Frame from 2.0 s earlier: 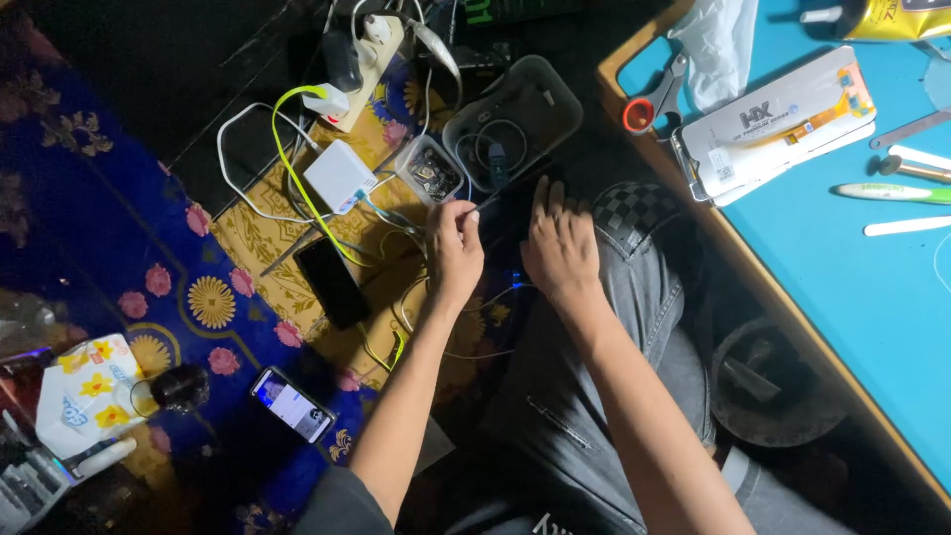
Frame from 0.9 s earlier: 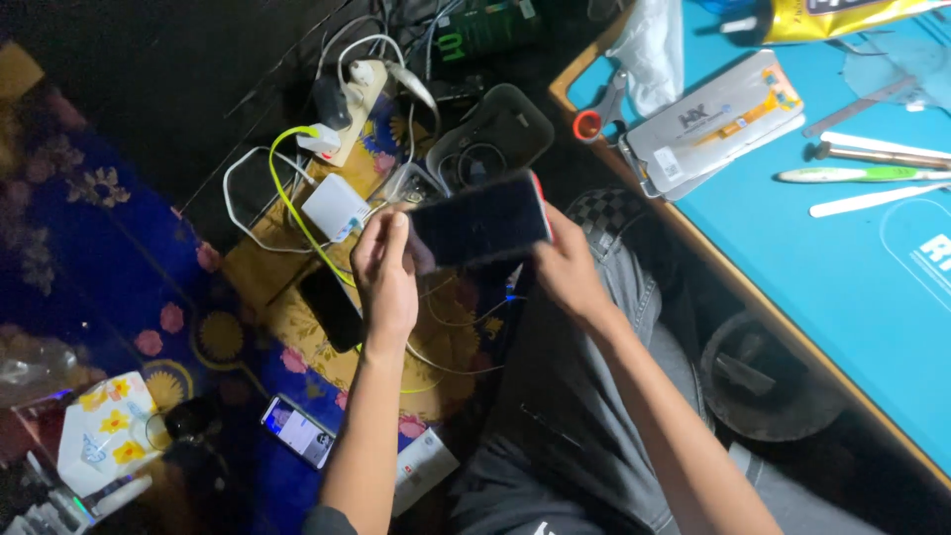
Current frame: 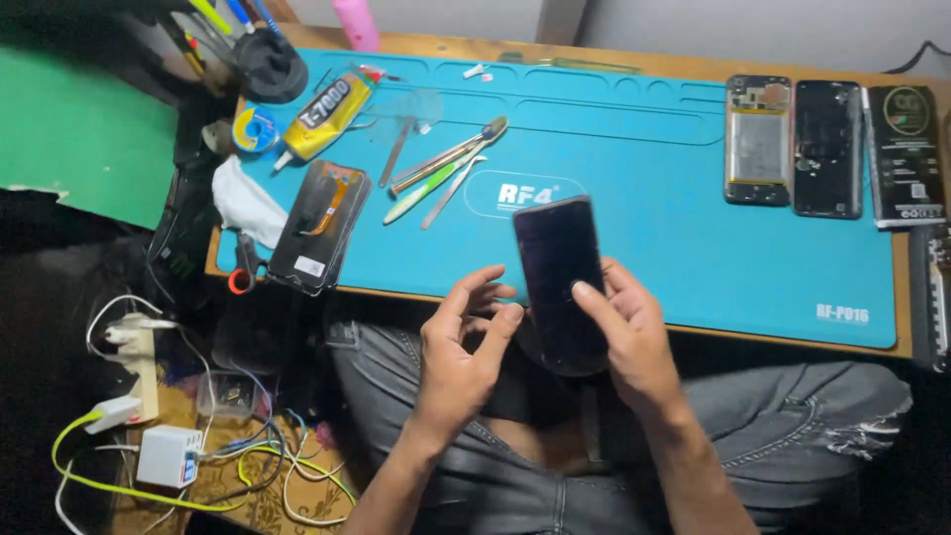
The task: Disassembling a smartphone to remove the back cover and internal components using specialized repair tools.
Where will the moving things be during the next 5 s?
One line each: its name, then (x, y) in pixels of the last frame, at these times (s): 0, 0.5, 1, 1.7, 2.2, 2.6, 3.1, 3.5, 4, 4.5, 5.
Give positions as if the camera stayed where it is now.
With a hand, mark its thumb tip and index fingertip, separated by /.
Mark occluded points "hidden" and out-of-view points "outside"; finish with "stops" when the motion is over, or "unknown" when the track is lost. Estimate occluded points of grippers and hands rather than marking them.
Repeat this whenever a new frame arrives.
black smartphone: (562, 282) (687, 248) (645, 224) (628, 239) (638, 232) (643, 226) (693, 230) (667, 231) (683, 225) (681, 225) (669, 225)
dark gray phone back cover: hidden hidden (639, 226) (629, 245) (593, 213) (546, 211) (572, 246) (571, 244) (571, 247) (580, 254) (581, 250)
left hand: (521, 311)/(503, 271) (621, 338)/(635, 305) (623, 238)/(606, 180) (618, 245)/(583, 172) (588, 256)/(584, 211) (540, 245)/(545, 231) (583, 294)/(549, 237) (577, 271)/(560, 243) (597, 271)/(557, 202) (574, 258)/(560, 217) (593, 263)/(579, 201)
right hand: (578, 286)/(565, 259) (696, 256)/(696, 221) (695, 207)/(617, 208) (663, 230)/(588, 210) (659, 230)/(631, 212) (689, 204)/(612, 180) (752, 222)/(666, 180) (656, 244)/(631, 215) (671, 232)/(678, 211) (672, 234)/(681, 209) (672, 227)/(668, 205)

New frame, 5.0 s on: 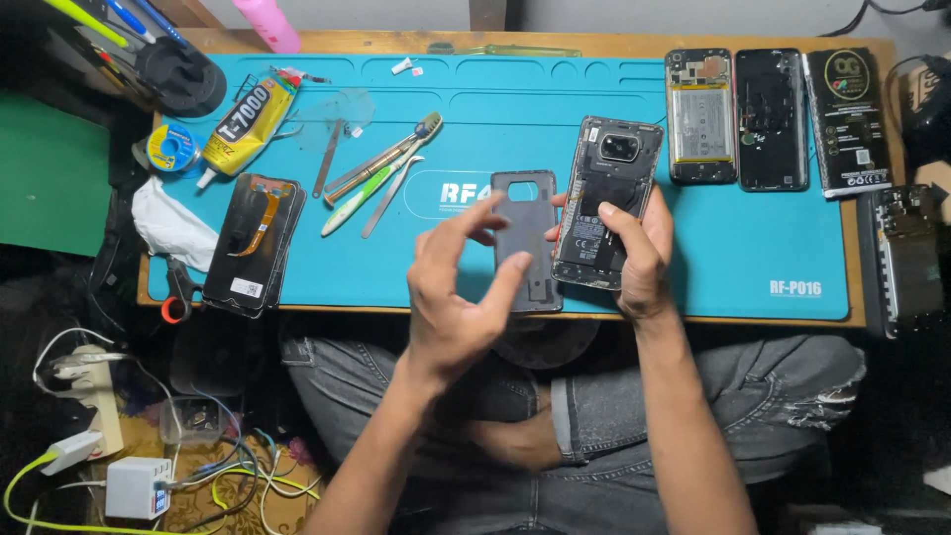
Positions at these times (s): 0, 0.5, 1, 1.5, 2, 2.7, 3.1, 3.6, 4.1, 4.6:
bronze precision screwdriver: (371, 169) (371, 169) (371, 169) (379, 164) (389, 155) (565, 271) (565, 262) (545, 249) stops
left hand: (526, 255)/(500, 194) (752, 482)/(762, 476) (491, 267)/(503, 237) (365, 176)/(375, 163) (394, 174)/(405, 161) (560, 282)/(579, 269) (604, 276)/(593, 255) (597, 276)/(570, 257) stops
right hand: (608, 204)/(604, 182) (601, 206)/(601, 182) (646, 198)/(610, 167) (660, 194)/(589, 178) (667, 188)/(592, 173) (674, 184)/(597, 180) (672, 183)/(592, 184) (677, 190)/(593, 193) (665, 194)/(591, 196) (668, 192)/(588, 193)

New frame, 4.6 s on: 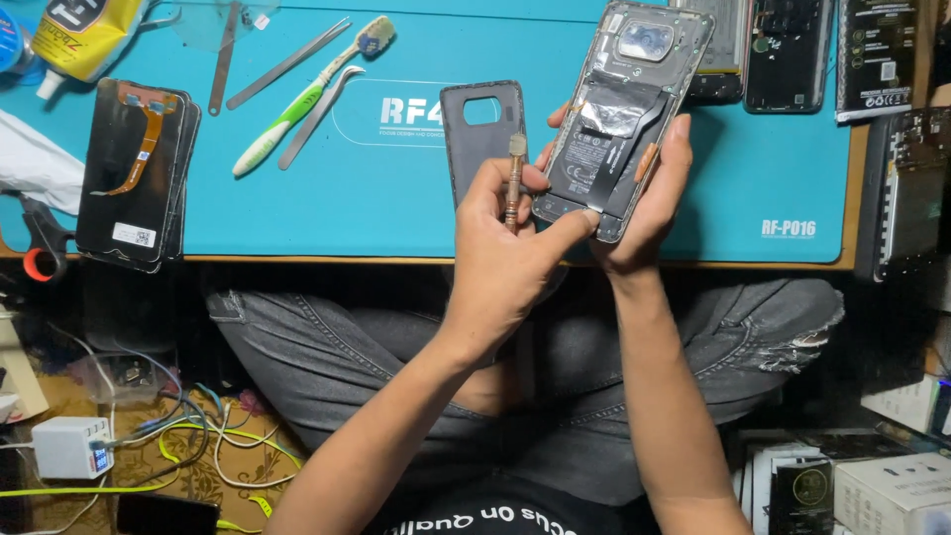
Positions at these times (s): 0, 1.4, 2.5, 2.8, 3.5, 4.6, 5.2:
black smartphone: (621, 122) (597, 121) (583, 129) (590, 128) (580, 135) (581, 135) (574, 138)
bronze precision screwdriver: (514, 186) (535, 163) (567, 159) (583, 162) (566, 175) (539, 192) (551, 177)
left hand: (592, 219)/(545, 190) (589, 203)/(558, 181) (549, 184)/(564, 146) (536, 199)/(570, 144) (562, 165)/(515, 209) (549, 202)/(534, 144) (542, 176)/(520, 201)
right hand: (693, 109)/(579, 102) (619, 160)/(647, 106) (646, 137)/(612, 125) (641, 142)/(595, 100) (626, 143)/(569, 123) (627, 142)/(572, 107) (619, 148)/(554, 118)

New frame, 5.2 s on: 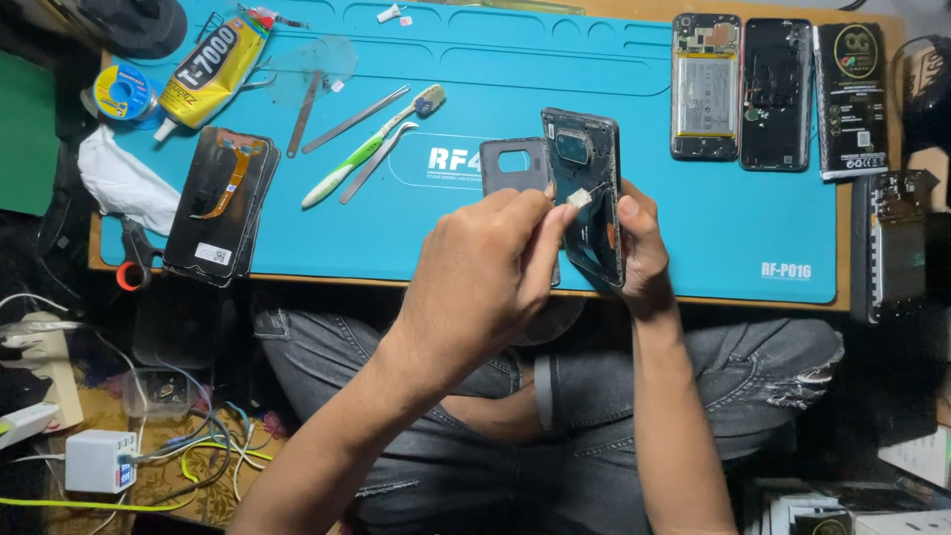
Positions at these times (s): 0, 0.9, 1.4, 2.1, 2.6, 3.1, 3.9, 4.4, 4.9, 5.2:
black smartphone: (585, 198) (630, 180) (616, 186) (605, 193) (604, 195) (593, 197) stops
bronze precision screwdriver: (566, 208) (484, 257) (551, 194) (563, 195) (567, 192) (556, 197) (545, 204) (546, 202) (545, 203) (552, 200)
left hand: (560, 215)/(542, 235) (510, 242)/(501, 247) (543, 228)/(549, 194) (558, 213)/(566, 187) (545, 221)/(563, 186) (554, 205)/(526, 241) (559, 217)/(538, 192) (551, 224)/(535, 182) (543, 224)/(539, 191) (550, 208)/(529, 221)
right hand: (622, 205)/(569, 183) (690, 175)/(602, 160) (670, 182)/(599, 159) (662, 195)/(629, 187) (656, 198)/(590, 184) (637, 199)/(593, 198) (636, 199)/(586, 170) (639, 199)/(593, 188) (638, 200)/(588, 180) (636, 200)/(583, 181)

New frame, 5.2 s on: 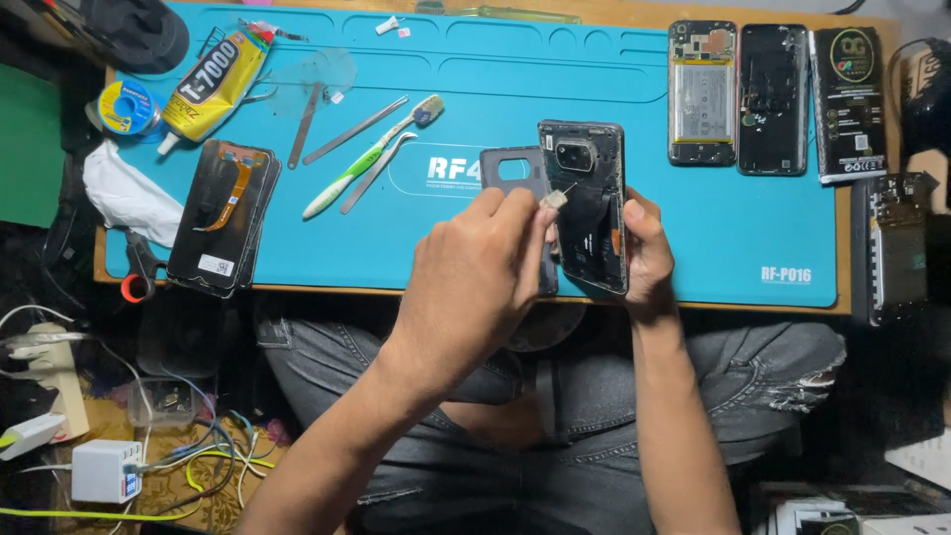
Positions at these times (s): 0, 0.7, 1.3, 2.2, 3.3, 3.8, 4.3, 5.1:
black smartphone: (587, 207) (619, 188) (610, 197) (598, 206) (592, 204) (591, 205) (590, 204) (616, 191)
bronze precision screwdriver: (545, 210) (508, 235) (495, 229) (560, 194) (549, 201) (547, 203) (546, 206) (488, 256)
left hand: (543, 217)/(523, 230) (515, 266)/(530, 166) (487, 250)/(509, 165) (522, 218)/(565, 194) (558, 221)/(539, 206) (554, 227)/(539, 186) (545, 225)/(532, 205) (512, 239)/(504, 240)
right hand: (629, 208)/(577, 191) (674, 181)/(596, 154) (673, 179)/(584, 175) (646, 215)/(615, 209) (636, 207)/(597, 197) (635, 205)/(594, 202) (633, 209)/(583, 181) (673, 185)/(591, 168)

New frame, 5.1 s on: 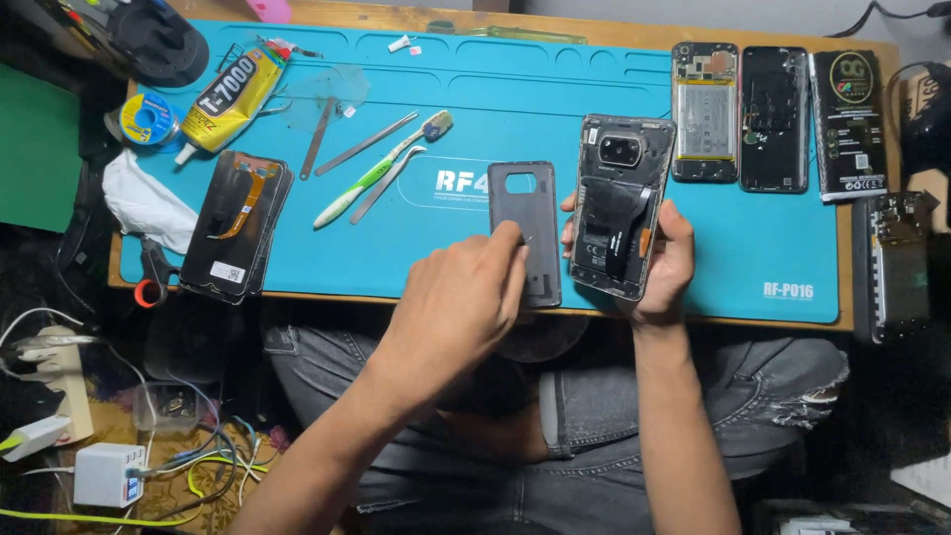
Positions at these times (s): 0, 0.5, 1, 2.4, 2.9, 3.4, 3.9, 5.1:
black smartphone: (620, 207) (620, 206) (606, 216) (596, 220) (594, 219) (594, 218) (590, 224) (628, 203)
bronze precision screwdriver: (493, 267) (475, 267) (580, 201) (580, 203) (581, 204) (580, 203) (579, 207) (476, 268)
left hand: (517, 251)/(509, 253) (507, 255)/(498, 252) (568, 225)/(579, 191) (567, 214)/(563, 200) (565, 229)/(562, 206) (562, 229)/(557, 209) (571, 228)/(560, 212) (513, 264)/(504, 263)
right hand: (675, 202)/(595, 184) (674, 201)/(592, 185) (655, 217)/(613, 210) (632, 230)/(585, 200) (630, 230)/(588, 200) (629, 228)/(585, 196) (625, 229)/(582, 206) (687, 200)/(603, 183)

